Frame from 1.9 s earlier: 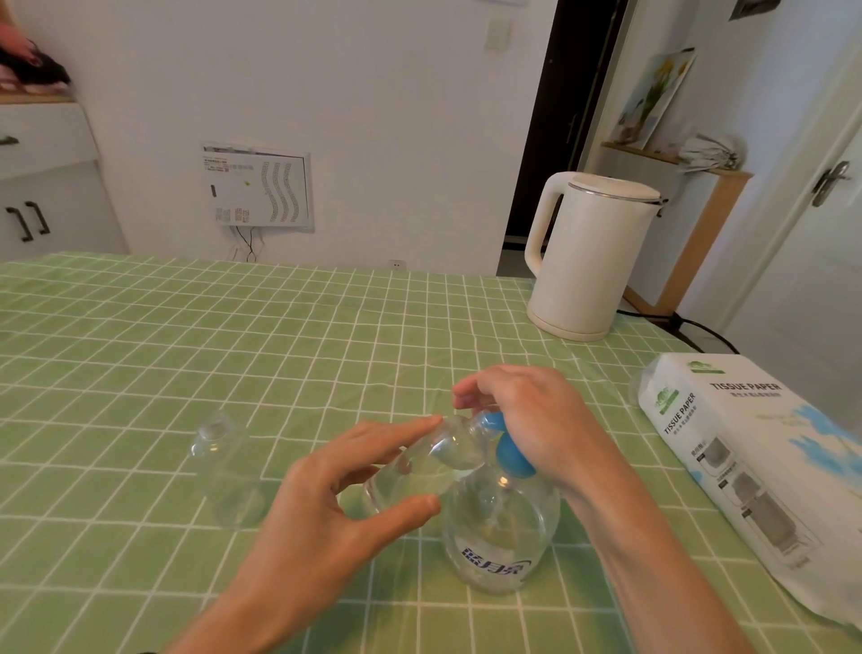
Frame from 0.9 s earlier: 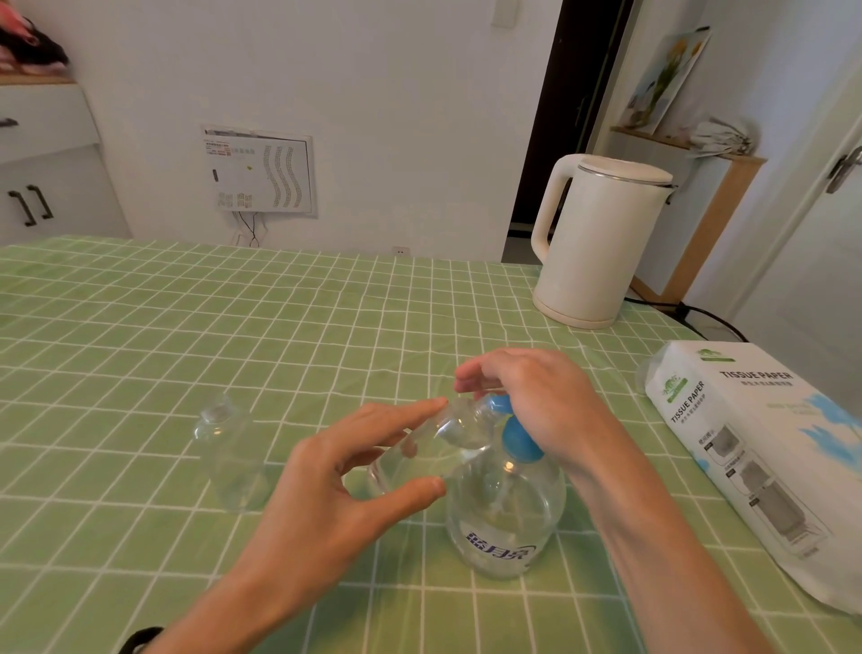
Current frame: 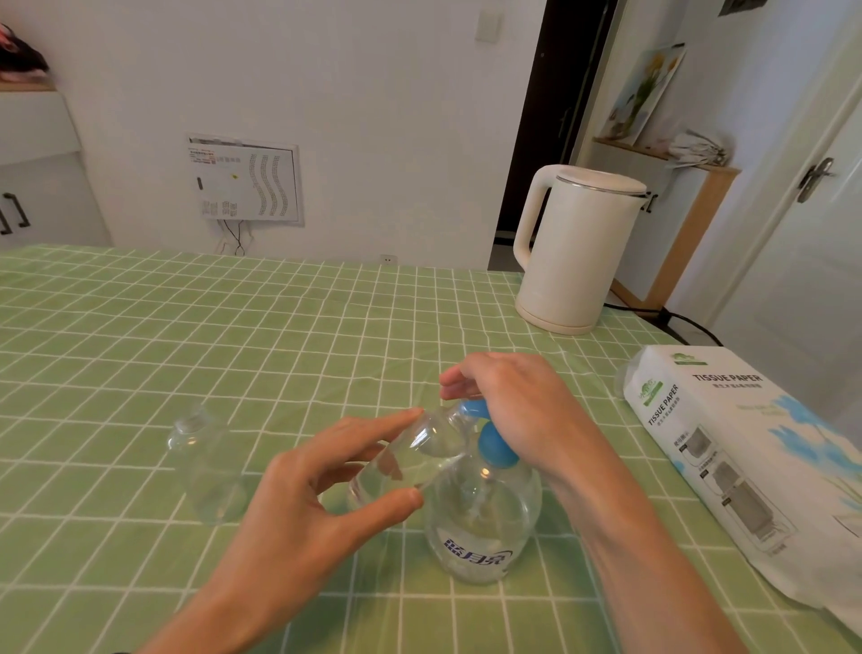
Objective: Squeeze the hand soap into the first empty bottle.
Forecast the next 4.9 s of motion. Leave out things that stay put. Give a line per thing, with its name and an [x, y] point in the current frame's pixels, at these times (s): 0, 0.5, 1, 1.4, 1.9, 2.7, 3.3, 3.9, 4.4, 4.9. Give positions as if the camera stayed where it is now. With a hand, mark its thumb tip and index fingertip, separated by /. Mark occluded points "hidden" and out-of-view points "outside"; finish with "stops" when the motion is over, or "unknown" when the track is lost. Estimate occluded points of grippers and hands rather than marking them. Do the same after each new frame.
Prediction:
right hand: [464, 369]/[450, 401] [460, 370]/[433, 396] [453, 379]/[426, 396] [458, 367]/[432, 389] [464, 364]/[451, 396] [458, 376]/[425, 387] [455, 375]/[425, 388] [456, 372]/[425, 385] stops

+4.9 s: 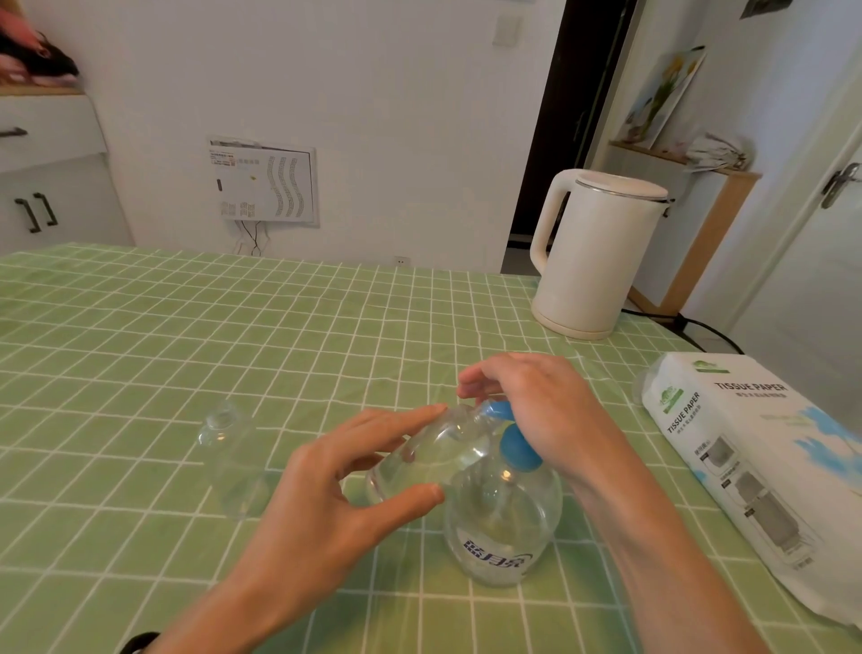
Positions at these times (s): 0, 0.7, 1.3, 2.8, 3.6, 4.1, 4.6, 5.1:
right hand: [480, 363]/[451, 382] [484, 363]/[456, 384] [480, 365]/[452, 385] [483, 370]/[455, 389] [484, 365]/[456, 389] [489, 365]/[489, 382] [484, 370]/[489, 385] [483, 365]/[460, 387]

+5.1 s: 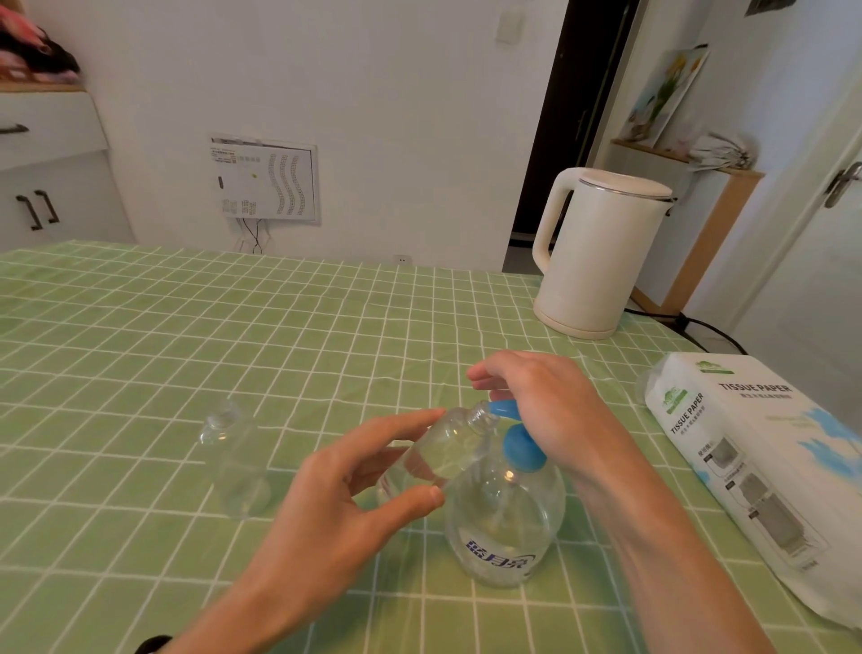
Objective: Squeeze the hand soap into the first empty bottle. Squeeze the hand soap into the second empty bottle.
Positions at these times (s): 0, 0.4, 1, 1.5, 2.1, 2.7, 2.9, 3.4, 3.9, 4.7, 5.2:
small clear plastic bottle: [435, 457] [438, 453] [439, 459] [377, 433] [361, 397] [358, 379] stops
small clear plastic bottle: [236, 463] [236, 463] [236, 463] [236, 463] [236, 463] [236, 463] [236, 463] [236, 463] [374, 420] [418, 418] [416, 422]
left hand: [437, 500]/[445, 421] [433, 493]/[448, 418] [446, 494]/[446, 415] [395, 456]/[394, 393] [358, 417]/[360, 369] [363, 434]/[319, 350] [403, 541]/[384, 434] [261, 475]/[185, 406] [407, 455]/[399, 372] [441, 458]/[457, 378] [438, 462]/[448, 381]
right hand: [486, 364]/[463, 386] [488, 369]/[469, 394] [484, 362]/[463, 383] [481, 363]/[455, 377] [490, 338]/[471, 343] [488, 340]/[470, 350] [485, 340]/[468, 350] [487, 339]/[469, 339] [528, 300]/[489, 330] [495, 341]/[473, 372] [485, 348]/[455, 379]

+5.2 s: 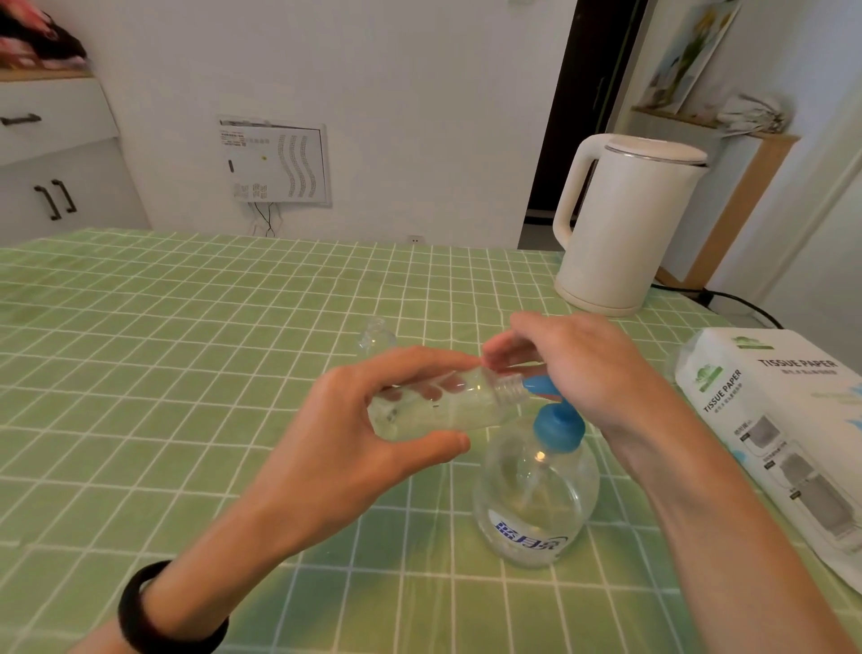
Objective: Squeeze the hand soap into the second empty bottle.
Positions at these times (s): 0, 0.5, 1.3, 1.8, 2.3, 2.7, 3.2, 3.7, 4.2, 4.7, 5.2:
small clear plastic bottle: [443, 403] [440, 414] [437, 413] [443, 419] [441, 417] [444, 421] [445, 418] [447, 422] stops
left hand: [467, 444]/[475, 361] [472, 460]/[478, 369] [468, 458]/[479, 372] [472, 459]/[482, 369] [469, 455]/[479, 368] [471, 458]/[478, 372] [471, 455]/[478, 369] [485, 460]/[476, 379] [483, 455]/[478, 376] [490, 455]/[483, 371] [482, 452]/[482, 369]
right hand: [512, 326]/[481, 359] [511, 346]/[486, 368] [515, 344]/[484, 361] [513, 338]/[486, 360] [518, 339]/[492, 368] [513, 347]/[483, 368] [514, 357]/[480, 366] [513, 358]/[489, 376] [513, 352]/[480, 353] [513, 349]/[479, 359] [504, 337]/[475, 357]

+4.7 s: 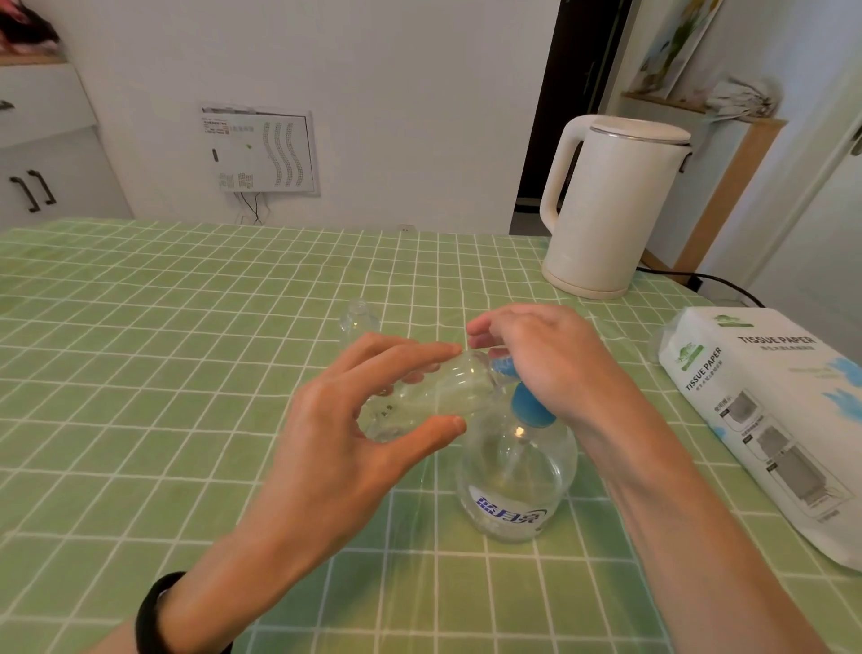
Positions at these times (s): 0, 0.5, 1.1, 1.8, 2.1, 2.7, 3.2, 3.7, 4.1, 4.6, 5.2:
right hand: [494, 329]/[460, 339] [485, 316]/[455, 336] [486, 312]/[454, 329] [488, 331]/[451, 339] [485, 312]/[453, 334] [482, 309]/[450, 334] [487, 312]/[455, 333] [495, 318]/[457, 335] [505, 335]/[456, 338] [503, 332]/[456, 338] [500, 326]/[456, 337]

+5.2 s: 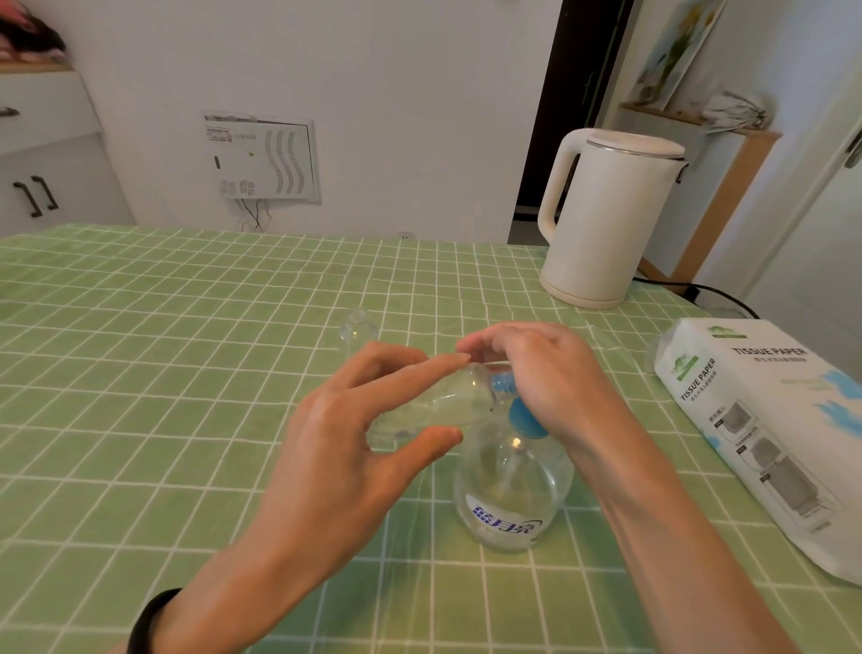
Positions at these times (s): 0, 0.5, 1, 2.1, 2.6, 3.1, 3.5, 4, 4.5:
right hand: [497, 337]/[454, 347] [502, 343]/[456, 343] [500, 339]/[454, 340] [496, 338]/[452, 346] [494, 326]/[453, 337] [485, 316]/[450, 337] [490, 328]/[451, 342] [489, 333]/[449, 344] [494, 340]/[451, 344]

